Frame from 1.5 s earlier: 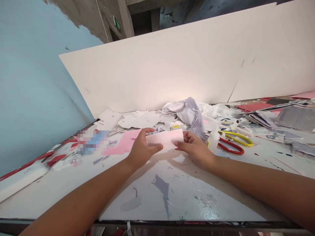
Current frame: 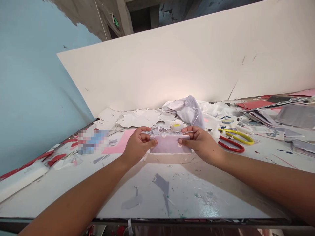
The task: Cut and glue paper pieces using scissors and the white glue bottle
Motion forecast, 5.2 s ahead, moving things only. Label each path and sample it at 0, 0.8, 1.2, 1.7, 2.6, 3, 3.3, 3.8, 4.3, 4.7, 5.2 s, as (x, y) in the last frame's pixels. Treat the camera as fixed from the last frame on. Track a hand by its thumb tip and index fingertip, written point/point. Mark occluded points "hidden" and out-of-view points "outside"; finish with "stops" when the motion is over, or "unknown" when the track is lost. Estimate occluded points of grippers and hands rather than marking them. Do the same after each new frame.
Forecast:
pale pink paper strip: (168, 144) (169, 139) (175, 146) (170, 142) stops
left hand: (157, 140)/(151, 132) (154, 136)/(150, 130) (156, 147)/(161, 141) (153, 135)/(156, 134) (156, 139)/(153, 142) (156, 138)/(151, 145) (157, 139)/(154, 143) (157, 137)/(151, 143) (157, 140)/(151, 143) (158, 141)/(154, 143) (156, 139)/(153, 142)
right hand: (179, 140)/(183, 133) (182, 133)/(188, 139) (184, 132)/(182, 138) (182, 141)/(183, 131) (181, 138)/(184, 137) (181, 138)/(186, 139) (181, 138)/(185, 139) (181, 138)/(183, 140) (180, 139)/(184, 141) (180, 140)/(184, 142) (180, 143)/(184, 142)

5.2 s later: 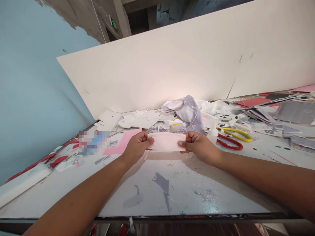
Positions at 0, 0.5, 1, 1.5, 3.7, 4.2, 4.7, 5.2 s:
pale pink paper strip: (167, 142) (166, 141) (163, 136) (162, 135) (150, 125) (147, 124) (186, 142) (208, 122)
red and yellow scissors: (226, 135) (226, 135) (226, 135) hidden (211, 120) (198, 110) (187, 102) (196, 101)
left hand: (155, 138)/(152, 141) (156, 141)/(153, 140) (156, 142)/(157, 138) (157, 141)/(157, 137) (147, 132)/(145, 128) (146, 131)/(143, 127) (172, 135)/(172, 133) (193, 119)/(193, 114)
right hand: (178, 142)/(183, 141) (178, 144)/(181, 140) (183, 135)/(182, 128) unknown

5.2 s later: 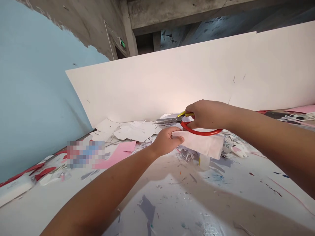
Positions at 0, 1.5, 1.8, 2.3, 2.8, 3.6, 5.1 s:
pale pink paper strip: (198, 143) (142, 134) (137, 137) (137, 139) (140, 141) stops
red and yellow scissors: (185, 121) (208, 122) (186, 160) (183, 163) (184, 164) stops
left hand: (183, 139)/(184, 133) (136, 140)/(134, 136) (132, 144)/(129, 142) (131, 146)/(129, 142) (132, 149)/(132, 144) (133, 150)/(134, 146) (133, 150)/(135, 144)
right hand: (188, 125)/(194, 121) (201, 109)/(201, 127) (178, 149)/(181, 164) (178, 156)/(177, 172) (177, 160)/(183, 178) (176, 164)/(184, 178) (174, 169)/(187, 179)

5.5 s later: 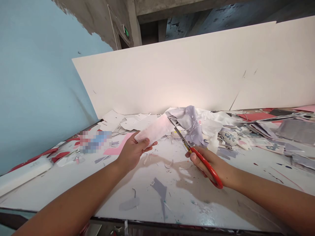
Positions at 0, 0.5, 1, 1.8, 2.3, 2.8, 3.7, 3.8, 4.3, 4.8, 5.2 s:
pale pink paper strip: (154, 130) (156, 132) (158, 134) (158, 134) (158, 134) (159, 133) (162, 138) (162, 138) (163, 138) (153, 128) (154, 129)
left hand: (150, 137)/(149, 132) (151, 138)/(151, 134) (153, 140)/(151, 135) (153, 141)/(152, 135) (153, 140)/(152, 135) (153, 141)/(152, 136) (156, 145)/(156, 140) (156, 145)/(156, 140) (156, 145)/(157, 139) (149, 137)/(148, 133) (150, 138)/(148, 135)
right hand: (187, 156)/(190, 161) (190, 155)/(195, 164) (189, 154)/(196, 162) (188, 155)/(198, 162) (189, 156)/(198, 163) (189, 156)/(195, 162) (193, 155)/(192, 162) (193, 154)/(194, 163) (189, 156)/(198, 164) (198, 155)/(188, 156) (197, 156)/(197, 165)

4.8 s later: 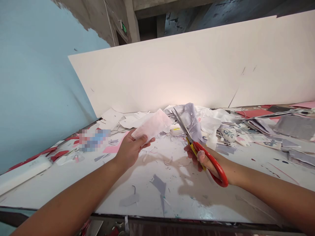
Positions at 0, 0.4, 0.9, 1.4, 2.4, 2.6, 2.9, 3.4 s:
right hand: (197, 152)/(187, 153) (195, 152)/(195, 161) (193, 151)/(197, 161) (193, 151)/(197, 162) (192, 148)/(192, 158) unknown

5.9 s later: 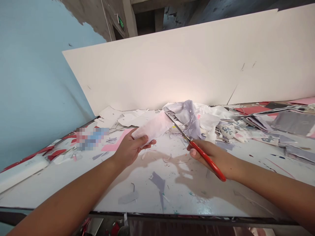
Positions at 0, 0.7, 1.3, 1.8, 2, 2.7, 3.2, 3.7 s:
pale pink paper strip: (153, 128) (153, 128) (150, 126) (151, 126) (152, 127) (157, 132) stops

